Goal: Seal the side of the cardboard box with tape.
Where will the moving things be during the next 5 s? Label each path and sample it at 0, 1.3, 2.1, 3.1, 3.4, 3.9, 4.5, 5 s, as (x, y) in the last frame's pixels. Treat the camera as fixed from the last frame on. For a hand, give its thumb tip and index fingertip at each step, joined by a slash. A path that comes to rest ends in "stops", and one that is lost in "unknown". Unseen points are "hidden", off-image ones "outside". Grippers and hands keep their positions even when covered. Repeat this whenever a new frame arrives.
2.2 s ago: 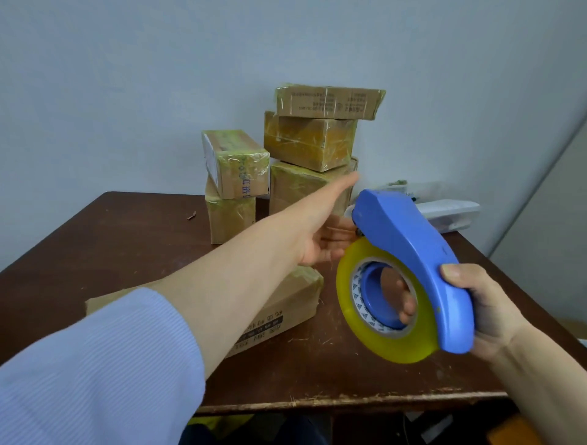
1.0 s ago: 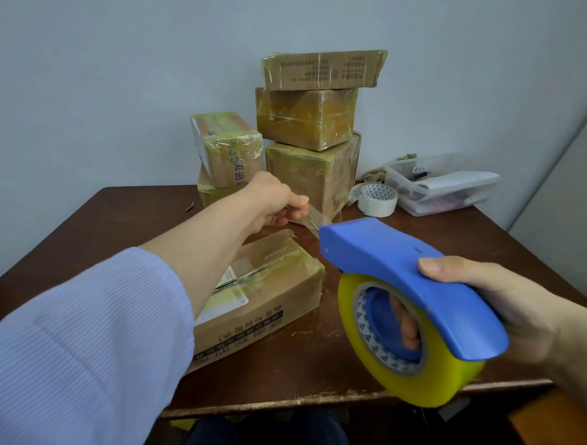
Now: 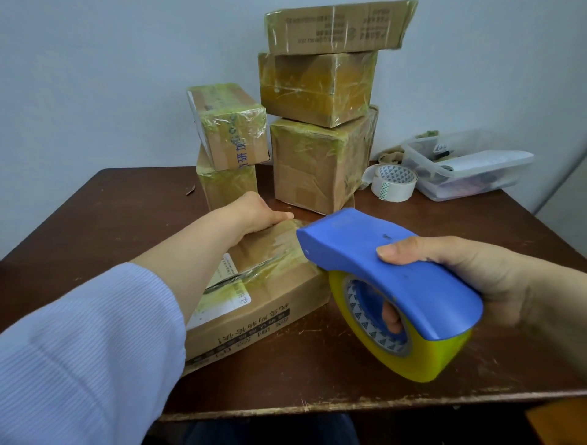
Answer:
blue tape dispenser with yellowish tape roll: (393, 286) (471, 402) (389, 370) (431, 268) stops
long cardboard box with white shipping label: (234, 298) (204, 325) (180, 321) (216, 315) (219, 313) (223, 361) (235, 364) hidden
left hand: (298, 212)/(275, 223) (320, 294)/(297, 211) (340, 286)/(298, 208) (293, 219)/(294, 222) (295, 222)/(294, 223) (256, 223)/(252, 234) (244, 231)/(240, 226) (156, 56)/outside
right hand: (396, 268)/(365, 288) (462, 372)/(423, 380) (336, 310)/(352, 353) (304, 300)/(308, 217) (310, 292)/(311, 262) (320, 243)/(318, 228) (285, 238)/(292, 240) (252, 63)/outside

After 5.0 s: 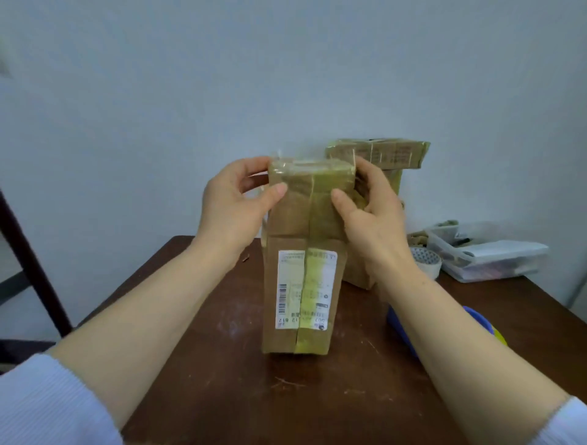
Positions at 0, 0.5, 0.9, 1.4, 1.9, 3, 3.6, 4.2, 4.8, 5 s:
blue tape dispenser with yellowish tape roll: (479, 326) (479, 326) (479, 326) (479, 326) (479, 326) (479, 326) (479, 326) (435, 335) (474, 310) (477, 320)
long cardboard box with white shipping label: (305, 257) (297, 277) (293, 277) (291, 273) (291, 274) (285, 359) (270, 332) (270, 340) (298, 343) (298, 343)
left hand: (284, 187)/(275, 160) (268, 223)/(260, 219) (286, 213)/(281, 201) (286, 205)/(281, 232) (252, 207)/(246, 255) (221, 287)/(225, 265) (321, 340)/(301, 275) (332, 349)/(308, 279) (351, 251)/(355, 261) (383, 264)/(398, 279)
right hand: (334, 191)/(346, 156) (330, 214)/(335, 225) (297, 210)/(321, 189) (306, 208)/(317, 193) (338, 202)/(318, 204) (260, 385)/(252, 310) (354, 306)/(340, 290) (415, 364)/(449, 344) (485, 321)/(466, 304) (536, 327)/(484, 302)

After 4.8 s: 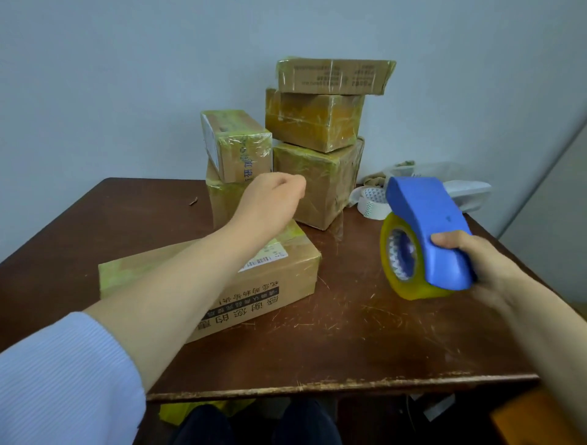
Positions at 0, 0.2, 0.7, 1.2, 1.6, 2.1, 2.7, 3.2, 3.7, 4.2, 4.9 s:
blue tape dispenser with yellowish tape roll: (424, 237) (426, 245) (409, 254) (397, 263) (405, 258) (400, 255) (380, 272) (371, 268) (372, 277) (368, 291) (369, 320)
long cardboard box with white shipping label: (216, 283) (216, 283) (216, 283) (216, 283) (216, 283) (216, 283) (216, 283) (255, 271) (244, 273) (223, 284) (214, 280)
left hand: (302, 182)/(306, 194) (337, 197)/(351, 212) (352, 172)/(368, 198) (337, 206)/(348, 207) (344, 193)/(340, 208) (315, 190)/(316, 194) (292, 196)/(290, 208) (289, 212)/(274, 221) (288, 209)/(292, 204) (300, 282)/(292, 206) (329, 260)/(292, 211)
right hand: (432, 250)/(416, 236) (480, 251)/(434, 232) (439, 246)/(394, 241) (452, 300)/(386, 272) (442, 284)/(378, 266) (415, 275)/(365, 261) (381, 285)/(350, 292) (372, 289)/(348, 290) (370, 291)/(348, 295) (364, 291)/(337, 292) (353, 297)/(344, 317)

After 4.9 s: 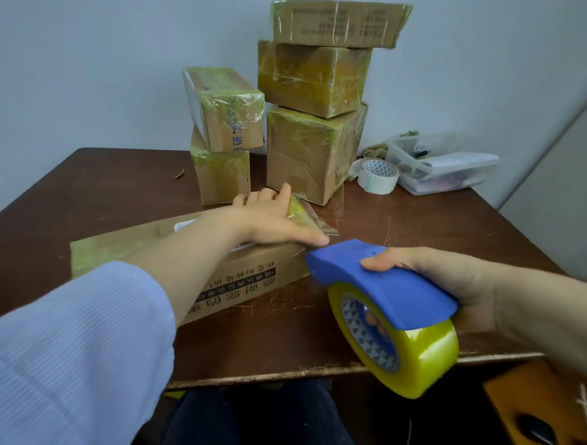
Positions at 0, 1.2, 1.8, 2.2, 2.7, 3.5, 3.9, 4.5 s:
blue tape dispenser with yellowish tape roll: (385, 310) (433, 236) stops
long cardboard box with white shipping label: (202, 264) (220, 264) (235, 257) (241, 257) (228, 292) (199, 133) (112, 105) (133, 126)
left hand: (331, 239)/(289, 185) (295, 187)/(282, 171) (288, 191)/(276, 213) (294, 188)/(278, 213) (279, 200)/(273, 204) (233, 48)/(210, 1) (186, 97)/(148, 52) (153, 58)/(118, 22)
right hand: (363, 282)/(351, 302) (343, 255)/(372, 203) (308, 264)/(309, 233) (307, 258)/(318, 232) (309, 231)/(328, 233) (300, 77)/(319, 48) (225, 79)/(256, 38) (240, 58)/(291, 11)

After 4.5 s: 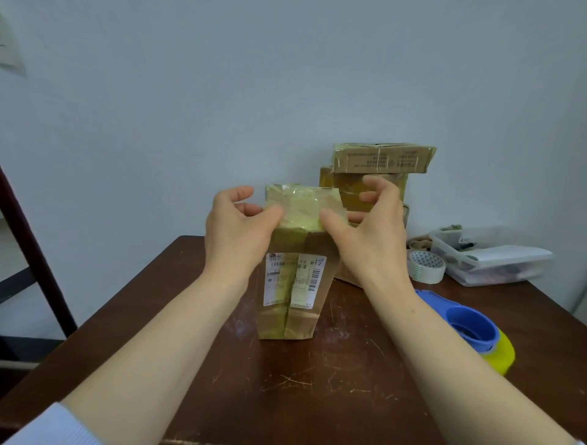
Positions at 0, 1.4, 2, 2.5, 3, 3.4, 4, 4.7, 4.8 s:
long cardboard box with white shipping label: (295, 262) (296, 258) (294, 256) (306, 289) (261, 334) (262, 338) (257, 329) (245, 257) (245, 254)
left hand: (275, 206)/(257, 187) (288, 182)/(264, 232) (271, 190)/(272, 179) (259, 193)/(260, 182) (187, 283)/(184, 272) (209, 295)/(214, 276) (218, 291)/(196, 282) (246, 265)/(233, 246) (244, 261)/(230, 244)
right hand: (325, 205)/(354, 178) (307, 206)/(334, 221) (314, 208)/(315, 214) (267, 161)/(273, 176) (205, 325)/(205, 286) (227, 347)/(228, 303) (291, 380)/(288, 317) (283, 221)/(310, 189) (278, 220)/(303, 191)

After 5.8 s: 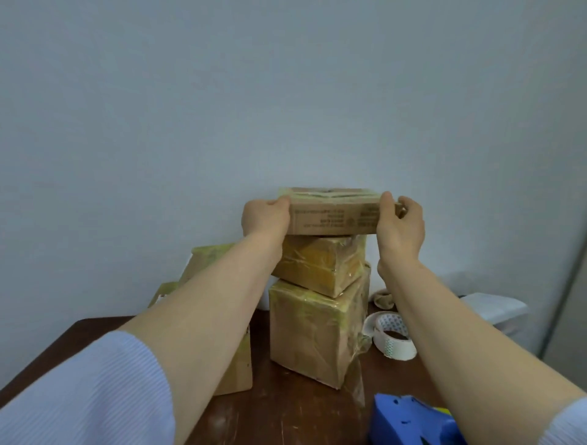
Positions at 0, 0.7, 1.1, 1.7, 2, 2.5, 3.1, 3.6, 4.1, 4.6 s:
blue tape dispenser with yellowish tape roll: (415, 424) (415, 424) (415, 424) (415, 424) (415, 424) (415, 424) (415, 424) (415, 424) outside outside
flat cardboard box with printed text: (334, 211) (62, 284) (25, 387) (76, 361) stops
cardboard box wrapped in amber tape: (319, 261) (319, 261) (319, 261) (319, 261) (319, 261) (330, 243) (295, 257) (280, 255) stops
large cube-shaped cardboard box: (317, 328) (317, 328) (317, 328) (317, 328) (317, 328) (318, 332) (292, 342) (285, 335) stops
left hand: (286, 193)/(289, 209) outside (39, 385)/(36, 393) (198, 307)/(174, 269) (314, 303)/(317, 280) (330, 307)/(324, 271) (288, 332)/(259, 260) (270, 351)/(270, 297) (395, 409)/(372, 377) (289, 429)/(279, 387)
right hand: (389, 193)/(401, 196) (177, 276)/(186, 252) (207, 312)/(206, 280) (276, 320)/(292, 286) (344, 261)/(373, 234) (325, 249)/(353, 217) (332, 240)/(356, 242) (346, 299)/(343, 295) outside outside

